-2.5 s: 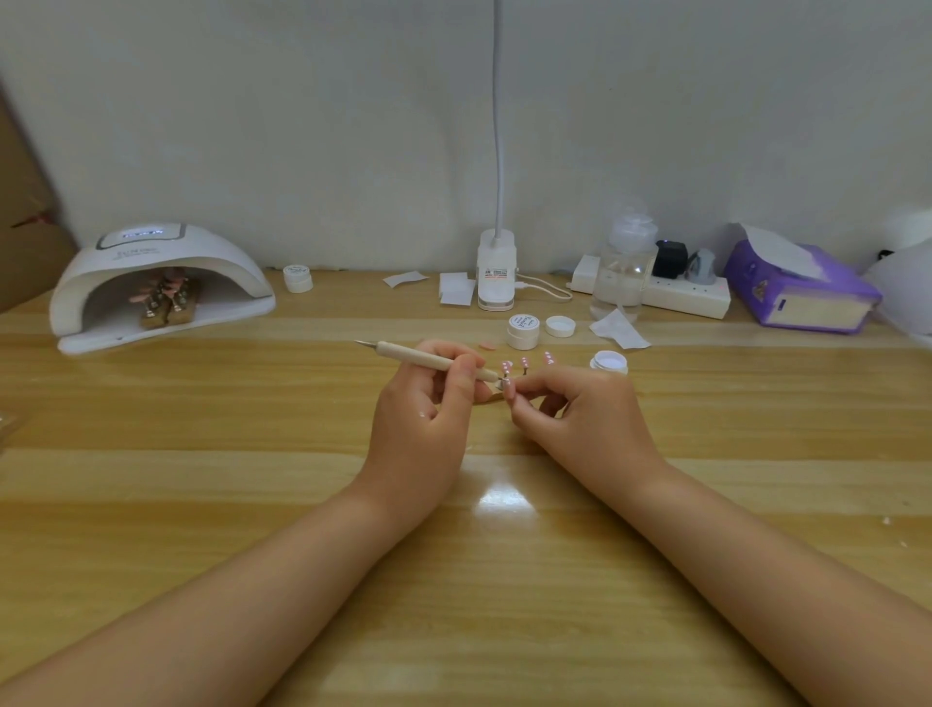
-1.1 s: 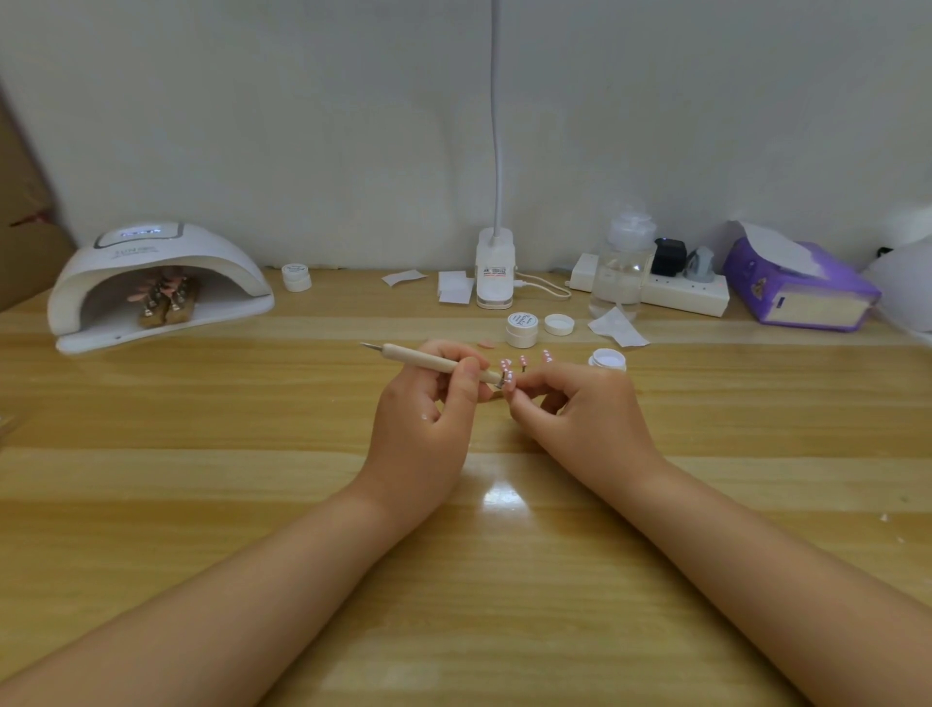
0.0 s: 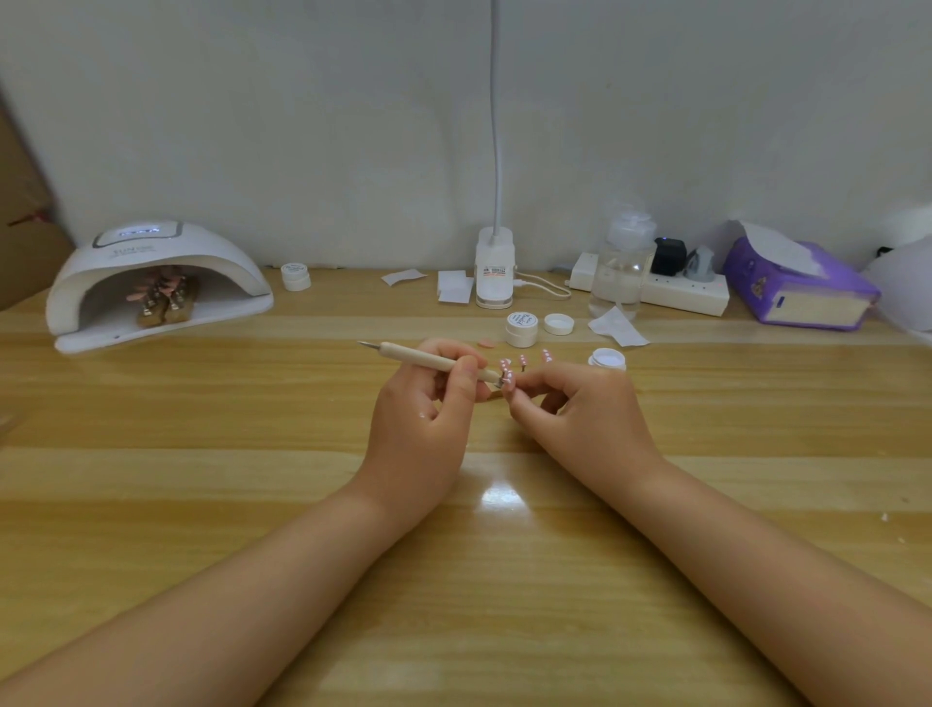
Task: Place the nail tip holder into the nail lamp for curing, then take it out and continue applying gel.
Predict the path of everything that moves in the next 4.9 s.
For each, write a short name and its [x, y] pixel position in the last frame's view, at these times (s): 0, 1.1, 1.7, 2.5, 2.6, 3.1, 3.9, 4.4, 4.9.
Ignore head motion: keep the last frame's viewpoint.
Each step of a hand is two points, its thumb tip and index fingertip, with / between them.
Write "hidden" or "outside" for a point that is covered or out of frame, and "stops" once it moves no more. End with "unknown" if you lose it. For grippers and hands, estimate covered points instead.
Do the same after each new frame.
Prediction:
cream double-ended dotting tool: [434, 361] [428, 360] [435, 365] [432, 361] [434, 363] [435, 362] [432, 365] [410, 357] [394, 348]
pink nail tip on metal stand: [508, 383] [508, 383] [511, 381] [510, 380] [510, 381] [510, 381] [511, 379] [515, 365] [514, 351]
left hand: [469, 355]/[486, 361] [465, 352]/[483, 359] [470, 358]/[489, 366] [468, 356]/[485, 364] [469, 354]/[486, 365] [470, 356]/[487, 365] [475, 356]/[490, 365] [446, 342]/[466, 348] [422, 334]/[444, 336]
right hand: [510, 391]/[502, 387] [511, 390]/[502, 386] [512, 391]/[502, 386] [512, 388]/[501, 385] [512, 388]/[501, 385] [513, 389]/[501, 382] [513, 387]/[503, 383] [515, 368]/[506, 363] [513, 355]/[508, 353]

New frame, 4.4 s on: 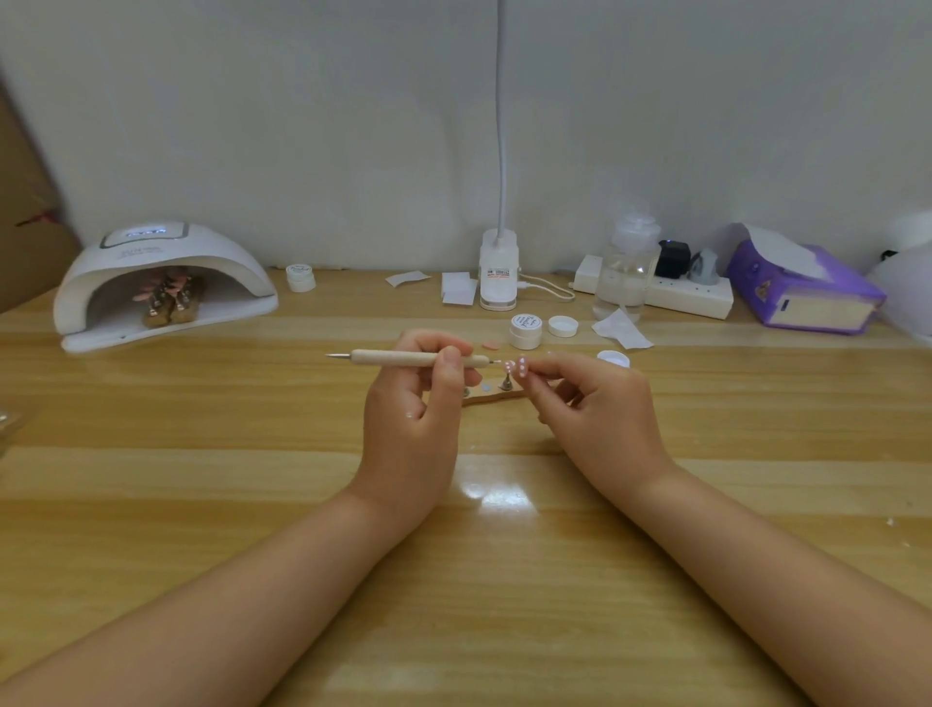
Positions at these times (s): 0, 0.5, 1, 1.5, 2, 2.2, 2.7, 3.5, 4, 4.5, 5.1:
cream double-ended dotting tool: [417, 359] [400, 350] [396, 350] [398, 350] [400, 352] [401, 352] [417, 341] [440, 354] [413, 340] [403, 347] [408, 339]
open white gel jar: [613, 360] [613, 360] [613, 360] [613, 360] [613, 360] [610, 366] [549, 350] [505, 380] [506, 373] [510, 365] [617, 360]
pink nail tip on metal stand: [521, 367] [517, 351] [473, 375] stops
left hand: [452, 344]/[472, 350] [428, 335]/[450, 338] [424, 337]/[440, 336] [428, 338]/[442, 338] [427, 337]/[443, 338] [429, 338]/[445, 339] [455, 327]/[471, 334] [481, 348]/[492, 361] [438, 325]/[455, 341] [423, 334]/[447, 345] [428, 320]/[450, 326]
right hand: [520, 370]/[511, 365] [518, 357]/[514, 355] [482, 376]/[475, 380] [483, 373]/[498, 396] [602, 361]/[637, 346] [593, 376]/[620, 364] [541, 376]/[568, 353] [501, 405]/[526, 373] [493, 398]/[529, 373] [493, 389]/[530, 372] [599, 364]/[628, 366]

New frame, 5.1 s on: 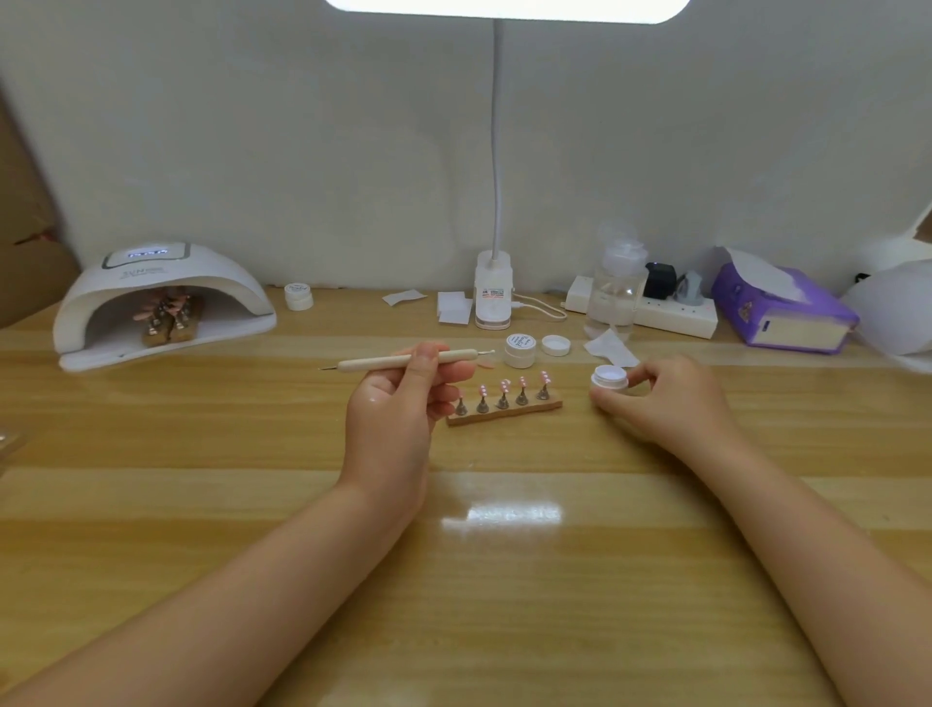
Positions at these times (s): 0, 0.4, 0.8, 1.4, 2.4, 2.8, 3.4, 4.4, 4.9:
cream double-ended dotting tool: [409, 360] [393, 356] [362, 362] [371, 368] [399, 362] [412, 369] stops
pink nail tip on metal stand: [460, 404] [460, 404] [460, 404] [462, 400] [487, 402] stops
left hand: [428, 342]/[450, 347] [404, 335]/[430, 352] [369, 336]/[394, 352] [378, 342]/[398, 361] [429, 348]/[440, 360] [444, 361]/[456, 368] [445, 362]/[457, 372] [442, 355]/[452, 364] [440, 363]/[456, 371]
right hand: [592, 382]/[619, 385] [591, 365]/[610, 348] [467, 396]/[476, 415] [454, 398]/[462, 409] [485, 410]/[482, 412] [481, 402]/[477, 406] stops

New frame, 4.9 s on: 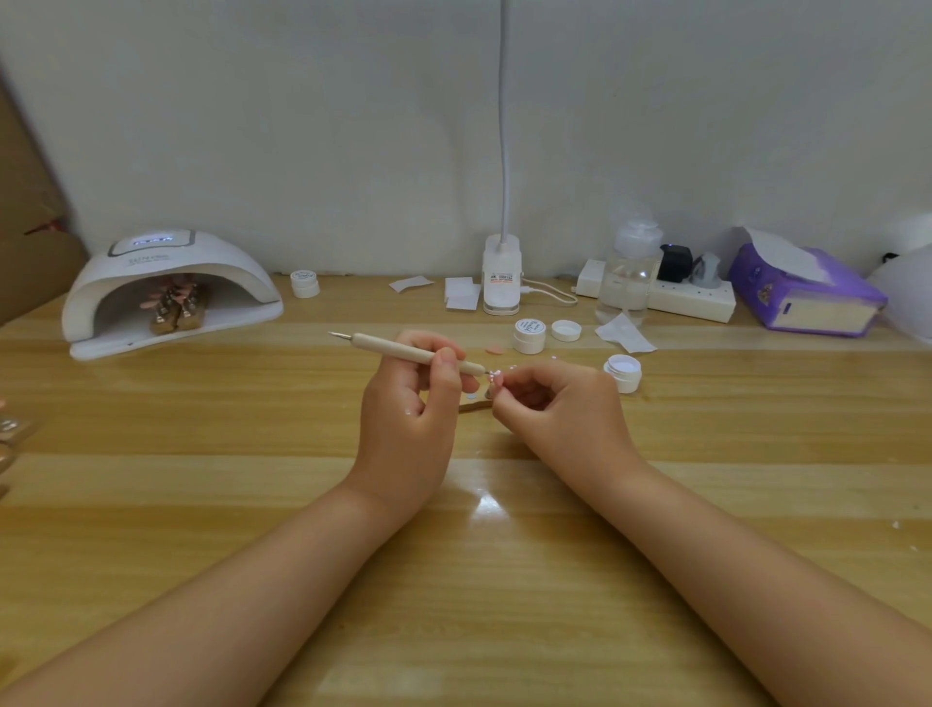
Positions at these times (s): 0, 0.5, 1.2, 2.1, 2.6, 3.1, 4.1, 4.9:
cream double-ended dotting tool: [415, 354] [418, 354] [412, 353] [416, 354] [424, 372] [409, 424] stops
pink nail tip on metal stand: [495, 380] [494, 379] [496, 378] [497, 378] [494, 381] [490, 382] [477, 389] [481, 395]
left hand: [446, 347]/[462, 355] [449, 347]/[465, 355] [445, 343]/[460, 348] [449, 344]/[463, 353] [429, 361]/[449, 334] [421, 406]/[445, 391] [387, 388]/[410, 373] [385, 381]/[405, 369]
right hand: [494, 385]/[488, 393] [494, 387]/[488, 389] [496, 383]/[491, 389] [497, 385]/[492, 389] [493, 385]/[492, 395] [489, 387]/[483, 393] [475, 385]/[478, 402] [559, 379]/[596, 399]

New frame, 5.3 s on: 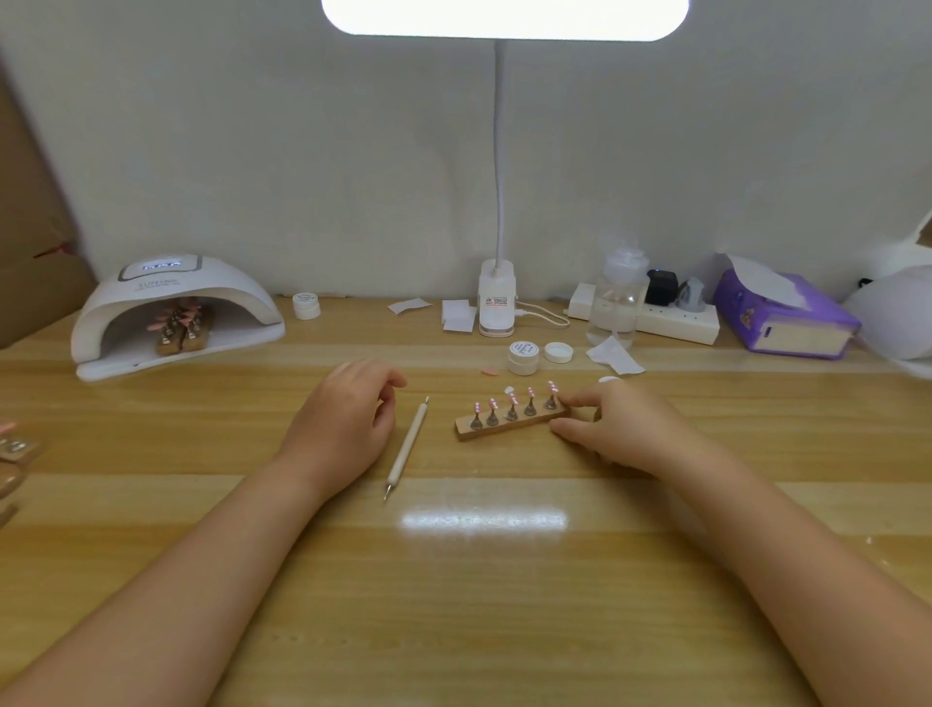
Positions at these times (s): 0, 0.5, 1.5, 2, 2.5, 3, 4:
wooden nail tip holder: [513, 418] [506, 421] outside outside outside outside outside
pink nail tip on metal stand: [476, 415] [466, 399] hidden hidden hidden hidden hidden
left hand: [382, 400]/[400, 386] [425, 353]/[442, 338] [779, 409]/[796, 393] [741, 397]/[751, 380] [718, 384]/[737, 370] [709, 380]/[730, 367] [711, 388]/[730, 377]
right hand: [547, 418]/[547, 394] [540, 439]/[551, 428] outside outside outside outside outside

